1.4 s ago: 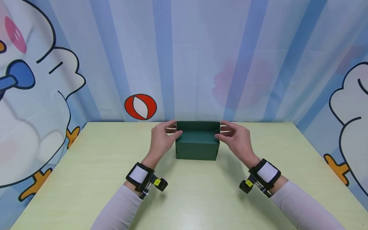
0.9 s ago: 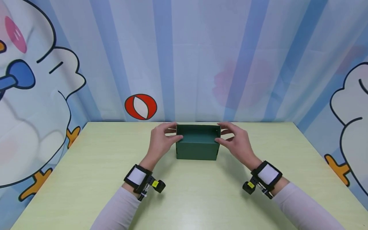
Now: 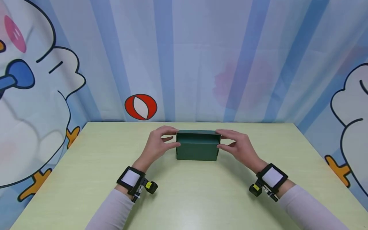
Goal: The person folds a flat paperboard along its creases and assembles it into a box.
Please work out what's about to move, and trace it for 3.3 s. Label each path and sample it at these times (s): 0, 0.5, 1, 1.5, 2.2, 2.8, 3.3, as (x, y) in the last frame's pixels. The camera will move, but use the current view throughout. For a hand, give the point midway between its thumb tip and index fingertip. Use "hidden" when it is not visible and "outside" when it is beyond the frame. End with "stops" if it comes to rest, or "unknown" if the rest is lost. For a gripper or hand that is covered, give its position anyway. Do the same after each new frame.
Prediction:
left hand: (180, 136) (180, 139) (180, 140) (179, 140) (179, 138) (179, 144) (177, 144)
right hand: (214, 137) (214, 140) (214, 141) (214, 142) (216, 139) (213, 146) (213, 144)

